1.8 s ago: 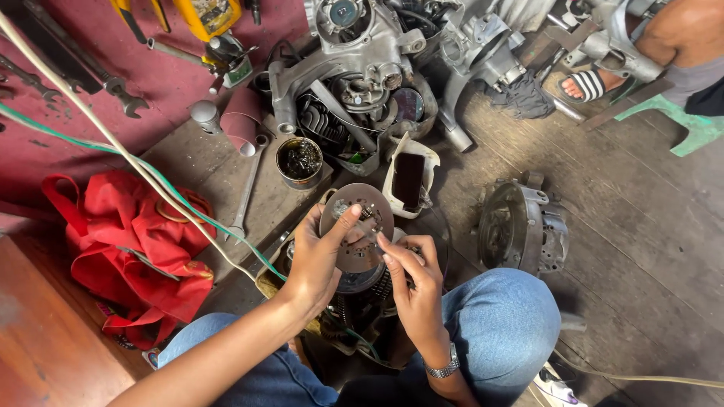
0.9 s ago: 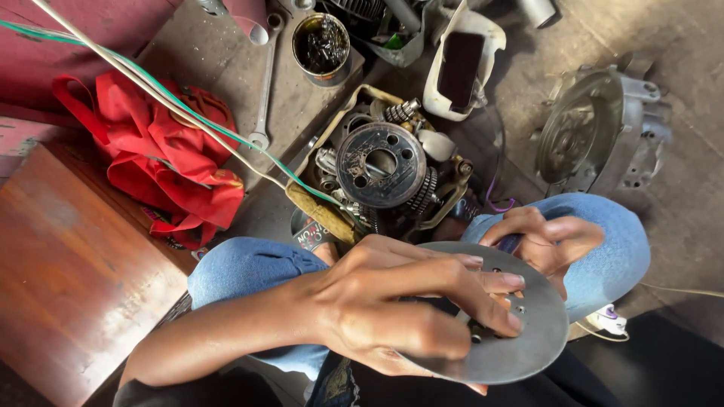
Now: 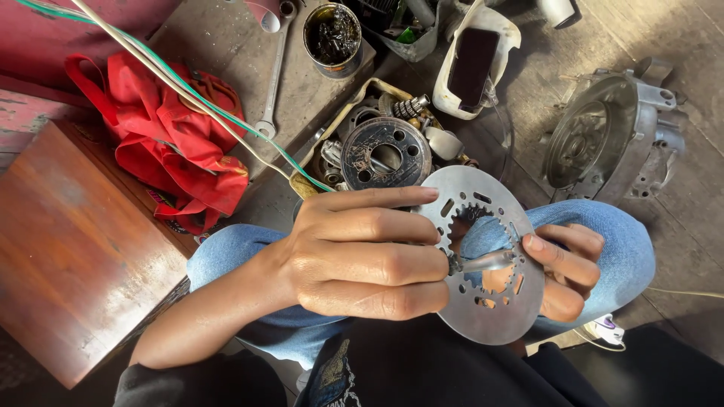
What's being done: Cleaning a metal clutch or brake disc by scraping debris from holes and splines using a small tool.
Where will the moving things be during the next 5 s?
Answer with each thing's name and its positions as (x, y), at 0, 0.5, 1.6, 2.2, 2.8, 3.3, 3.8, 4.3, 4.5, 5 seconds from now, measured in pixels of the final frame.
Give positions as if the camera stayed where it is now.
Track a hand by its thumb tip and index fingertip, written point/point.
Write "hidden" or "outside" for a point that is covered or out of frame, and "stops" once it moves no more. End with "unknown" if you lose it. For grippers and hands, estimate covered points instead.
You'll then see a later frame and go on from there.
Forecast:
round metal clutch disc with toothed centre: (478, 254) (482, 278) (436, 183) (392, 89) (396, 99) (386, 134) (403, 142) (424, 167) (421, 174) (412, 195)
toothbrush with clear and dark blue handle: (518, 257) (529, 279) (550, 156) (441, 154) (444, 169) (439, 184) (456, 193) (487, 187) (488, 193) (496, 218)
left hand: (437, 282)/(433, 292) (403, 314)/(416, 332) (410, 166)/(437, 124) (351, 116)/(366, 53) (401, 178)/(379, 67) (378, 191)/(383, 124) (401, 202)/(393, 120) (402, 186)/(416, 127) (406, 191)/(422, 130) (418, 237)/(431, 162)
right hand: (506, 285)/(522, 270) (528, 272)/(566, 311) (535, 188)/(538, 181) (446, 196)/(442, 161) (438, 201)/(440, 178) (432, 213)/(438, 195) (445, 218)/(451, 203) (487, 213)/(489, 191) (489, 214)/(490, 194) (497, 222)/(499, 207)

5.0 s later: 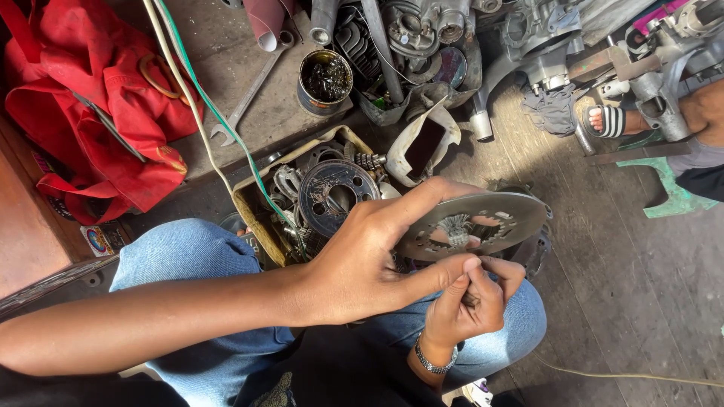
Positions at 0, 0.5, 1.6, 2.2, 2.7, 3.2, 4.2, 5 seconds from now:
round metal clutch disc with toothed centre: (469, 226) (473, 227) (464, 227) (470, 330) (484, 319) (478, 318) (469, 285) (468, 287)
toothbrush with clear and dark blue handle: (466, 269) (467, 270) (459, 261) (477, 314) (477, 323) (482, 326) (479, 307) (477, 308)
left hand: (472, 261)/(488, 204) (475, 259)/(483, 209) (466, 238)/(478, 221) (475, 356)/(473, 340) (442, 349)/(448, 370) (421, 348)/(411, 349) (430, 281)/(436, 302) (429, 280)/(438, 302)
right hand: (467, 273)/(470, 260) (466, 272)/(472, 262) (462, 265)/(464, 257) (495, 304)/(501, 299) (498, 292)/(486, 304) (505, 304)/(489, 312) (500, 310)/(486, 298) (501, 305)/(486, 297)

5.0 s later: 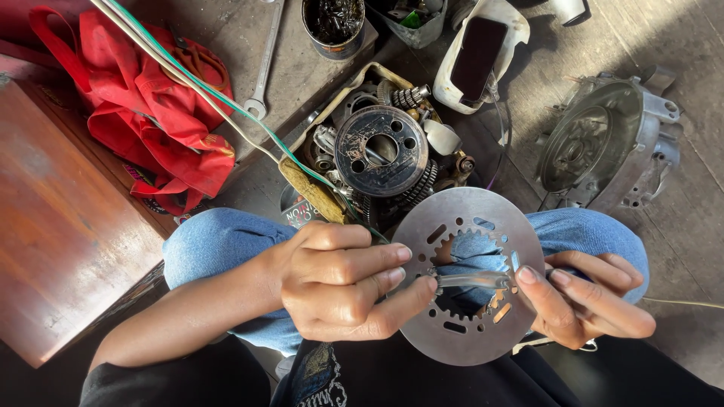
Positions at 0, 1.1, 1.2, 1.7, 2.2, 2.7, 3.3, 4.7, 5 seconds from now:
round metal clutch disc with toothed centre: (466, 276) (467, 279) (467, 279) (463, 273) (465, 276) (460, 305) (419, 168) (411, 139) (412, 143)
toothbrush with clear and dark blue handle: (511, 280) (512, 280) (511, 280) (508, 276) (512, 277) (505, 260) (480, 162) (463, 164) (453, 179)
left hand: (407, 276)/(431, 294) (401, 296)/(396, 303) (388, 296)/(402, 303) (386, 321)/(379, 305) (401, 299)/(424, 305) (381, 315)/(362, 335) (396, 166)/(437, 120) (353, 128)/(405, 93) (352, 130)/(409, 89)
right hand: (545, 275)/(524, 266) (548, 279)/(526, 270) (547, 274)/(525, 269) (546, 270)/(526, 266) (546, 265)/(524, 265) (518, 263)/(519, 242) (484, 188)/(504, 163) (473, 187)/(478, 169) (457, 194)/(459, 178)

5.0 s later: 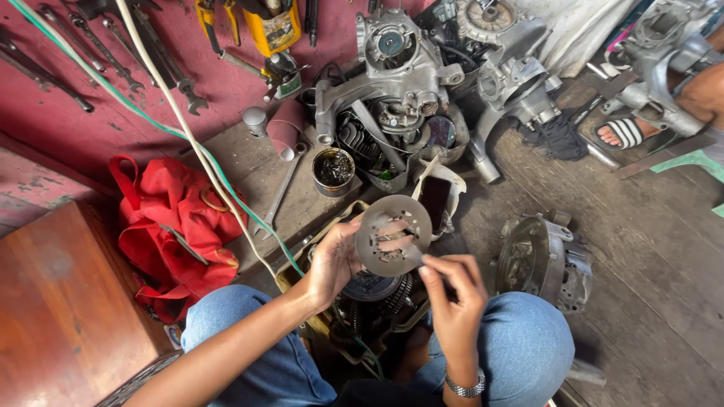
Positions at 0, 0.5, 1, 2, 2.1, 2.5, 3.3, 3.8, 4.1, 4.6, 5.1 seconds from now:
round metal clutch disc with toothed centre: (393, 235) (395, 237) (396, 237) (392, 238) (393, 238) (396, 239) (389, 244) stops
toothbrush with clear and dark blue handle: (421, 259) (415, 264) (437, 251) (419, 268) (424, 263) (440, 252) (405, 271) (407, 278) (406, 281) (407, 284) (398, 290)
left hand: (357, 223)/(389, 206) (356, 227)/(386, 209) (354, 228)/(383, 209) (351, 228)/(381, 211) (354, 228)/(387, 213) (354, 231)/(384, 214) (378, 226)/(386, 223) (382, 232)/(394, 224) (383, 235)/(395, 230) (387, 239)/(397, 227) (391, 236)/(395, 224)
right hand: (424, 269)/(424, 258) (420, 273)/(421, 264) (445, 264)/(444, 254) (418, 274)/(417, 264) (425, 270)/(425, 261) (448, 264)/(447, 253) (456, 281)/(470, 283) (550, 373)/outside (517, 340)/(559, 402) (434, 295)/(458, 283) (413, 311)/(426, 289)

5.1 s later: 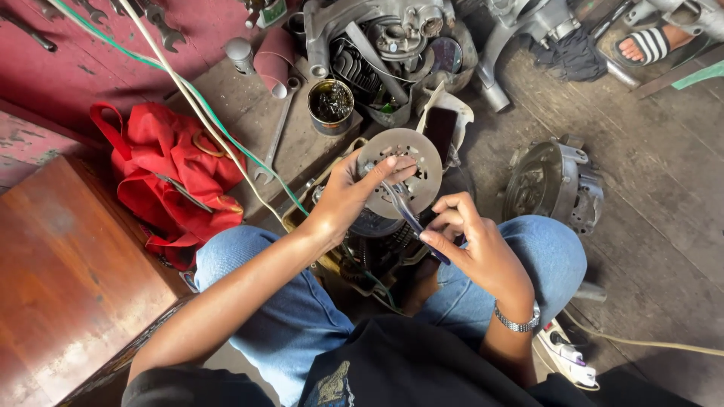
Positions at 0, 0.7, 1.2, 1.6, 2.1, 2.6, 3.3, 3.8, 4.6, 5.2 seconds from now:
round metal clutch disc with toothed centre: (398, 173) (448, 239) (593, 392) outside (576, 315) (493, 200) (415, 169) (421, 182) (397, 169) (392, 160)
toothbrush with clear and dark blue handle: (408, 215) (453, 249) (604, 377) (580, 388) (548, 301) (489, 212) (459, 143) (435, 190) (416, 198) (431, 184)
left hand: (399, 157)/(403, 146) (452, 263)/(457, 209) outside/(605, 375) outside (586, 332)/(592, 286) (482, 222)/(501, 179) (405, 194)/(417, 143) (405, 200)/(420, 162) (382, 196)/(377, 139) (380, 188)/(379, 130)
right hand: (424, 236)/(437, 213) (474, 271)/(455, 247) (609, 394)/(623, 380) (578, 404)/(595, 398) (546, 324)/(554, 305) (520, 242)/(499, 209) (508, 164)/(473, 142) (469, 194)/(444, 182) (439, 205)/(424, 192) (454, 196)/(443, 177)

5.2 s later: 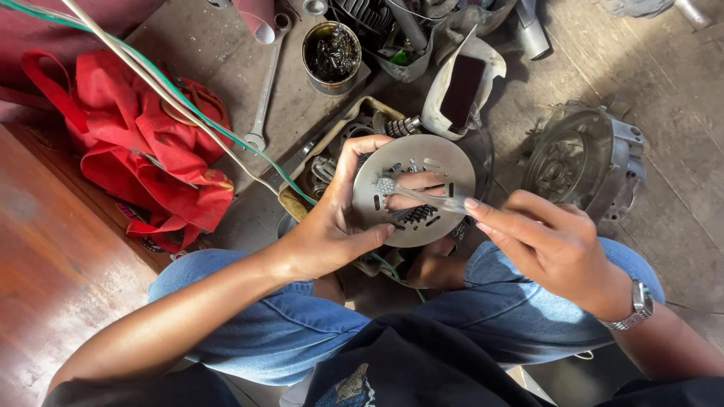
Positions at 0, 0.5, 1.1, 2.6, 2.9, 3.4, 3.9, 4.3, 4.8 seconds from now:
round metal clutch disc with toothed centre: (414, 191) (417, 195) (451, 292) (459, 295) (459, 297) (464, 294) (460, 291) stops
toothbrush with clear and dark blue handle: (458, 205) (463, 213) (516, 259) (503, 302) (503, 304) (507, 308) (500, 296) (496, 290) (494, 285)
left hand: (396, 226)/(398, 149) (402, 220)/(402, 160) (467, 346)/(466, 355) (395, 318)/(402, 317) (394, 316)/(397, 318) (399, 312)/(404, 321) (404, 304)/(404, 304) (399, 302)/(394, 307) (399, 279)/(391, 312)
right hand: (486, 221)/(476, 202) (491, 226)/(479, 210) (520, 242)/(572, 269) (541, 276)/(515, 307) (518, 305)/(517, 306) (530, 299)/(519, 305) (538, 295)/(518, 291) (518, 280)/(508, 273) (517, 267)/(504, 266)

